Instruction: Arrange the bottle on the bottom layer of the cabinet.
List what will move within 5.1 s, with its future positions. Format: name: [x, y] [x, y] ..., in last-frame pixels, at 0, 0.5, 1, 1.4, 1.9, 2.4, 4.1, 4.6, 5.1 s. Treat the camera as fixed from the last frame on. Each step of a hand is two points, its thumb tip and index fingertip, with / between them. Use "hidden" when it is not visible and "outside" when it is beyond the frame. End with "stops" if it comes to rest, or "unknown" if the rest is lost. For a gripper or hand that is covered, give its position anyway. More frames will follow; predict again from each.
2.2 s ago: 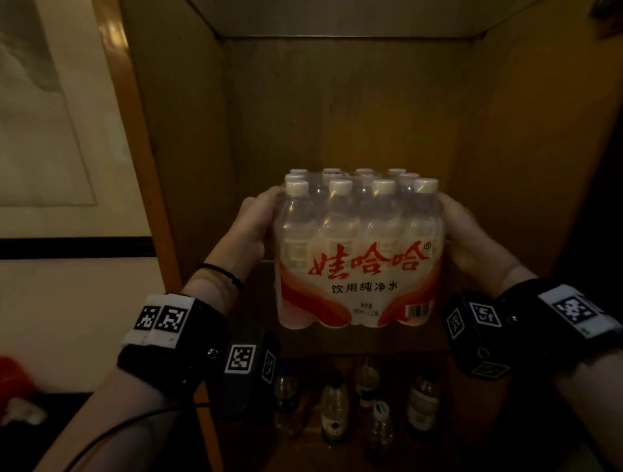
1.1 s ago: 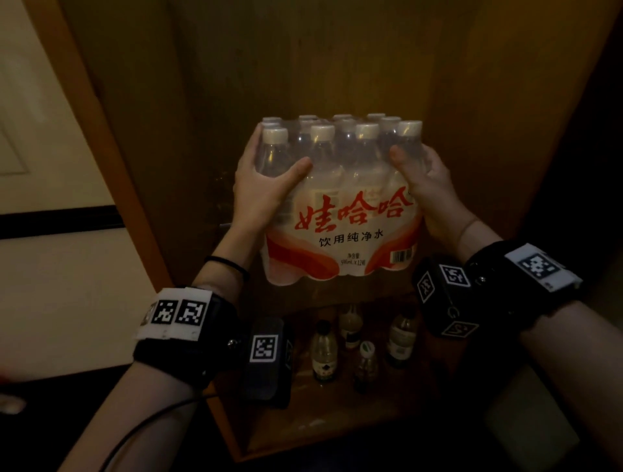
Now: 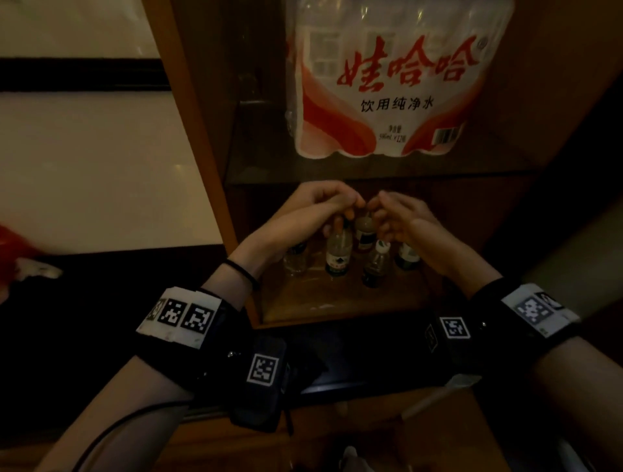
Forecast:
blue-capped bottle: [296, 257] [301, 248] [298, 241] [300, 241] [299, 238] [298, 235] [266, 235] stops
green-capped bottle: [338, 250] [338, 250] [339, 243] [332, 247] [296, 268] [290, 270] [264, 266] stops
small white-capped bottle: [377, 264] [377, 264] [377, 264] [377, 264] [377, 264] hidden [382, 253] [366, 265] [306, 271]
red-capped bottle: [365, 230] [365, 230] [365, 230] [365, 230] [365, 230] [365, 230] [365, 230] [350, 234] [335, 238]
left hand: [350, 192]/[363, 204] [309, 224]/[308, 212] [299, 219]/[297, 212] [302, 220]/[295, 216] [301, 217]/[300, 210] [291, 255]/[287, 242] [389, 250]/[390, 234] [363, 261]/[361, 244] [310, 261]/[303, 253]
right hand: [377, 194]/[364, 207] [375, 247]/[370, 250] [335, 231]/[333, 212] [327, 236]/[323, 231] [291, 253]/[288, 237] [287, 224]/[289, 209] [396, 224]/[398, 216] unknown

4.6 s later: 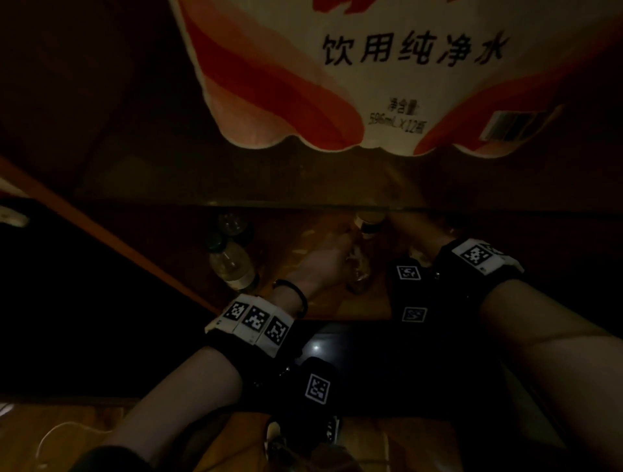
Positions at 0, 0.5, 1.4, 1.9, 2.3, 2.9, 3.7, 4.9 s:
small white-capped bottle: [358, 268] [276, 270] [269, 266] stops
red-capped bottle: [346, 219] [325, 225] [269, 218] stops
black-capped bottle with pale label: [423, 245] [423, 245] [423, 245] [423, 245] [416, 246] [425, 243] [311, 266] [292, 262]
left hand: [352, 266]/[357, 241] [281, 262]/[276, 247] [259, 256]/[268, 249] [278, 257]/[279, 232] [329, 266]/[336, 251] [305, 247]/[300, 223] [282, 271]/[286, 226] [271, 282]/[275, 236]

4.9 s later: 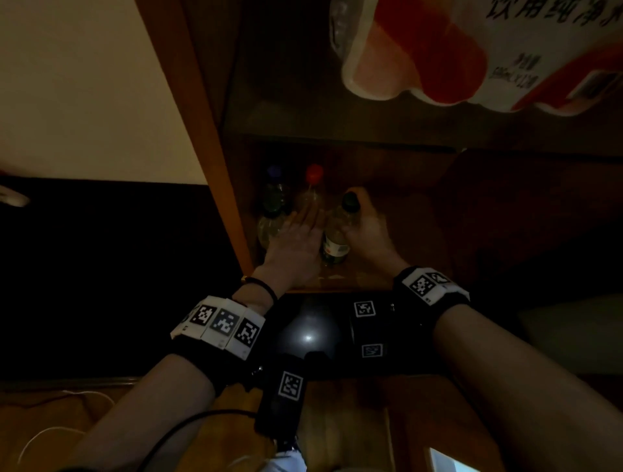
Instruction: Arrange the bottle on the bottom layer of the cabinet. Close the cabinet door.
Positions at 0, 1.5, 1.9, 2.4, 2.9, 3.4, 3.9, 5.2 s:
wood-framed glass cabinet door: hidden hidden hidden hidden hidden hidden outside [486, 103]
left hand: [322, 249]/[323, 207] outside unknown
right hand: [335, 217]/[344, 197] outside outside outside outside outside [381, 431]/[470, 339] [338, 136]/[343, 150]

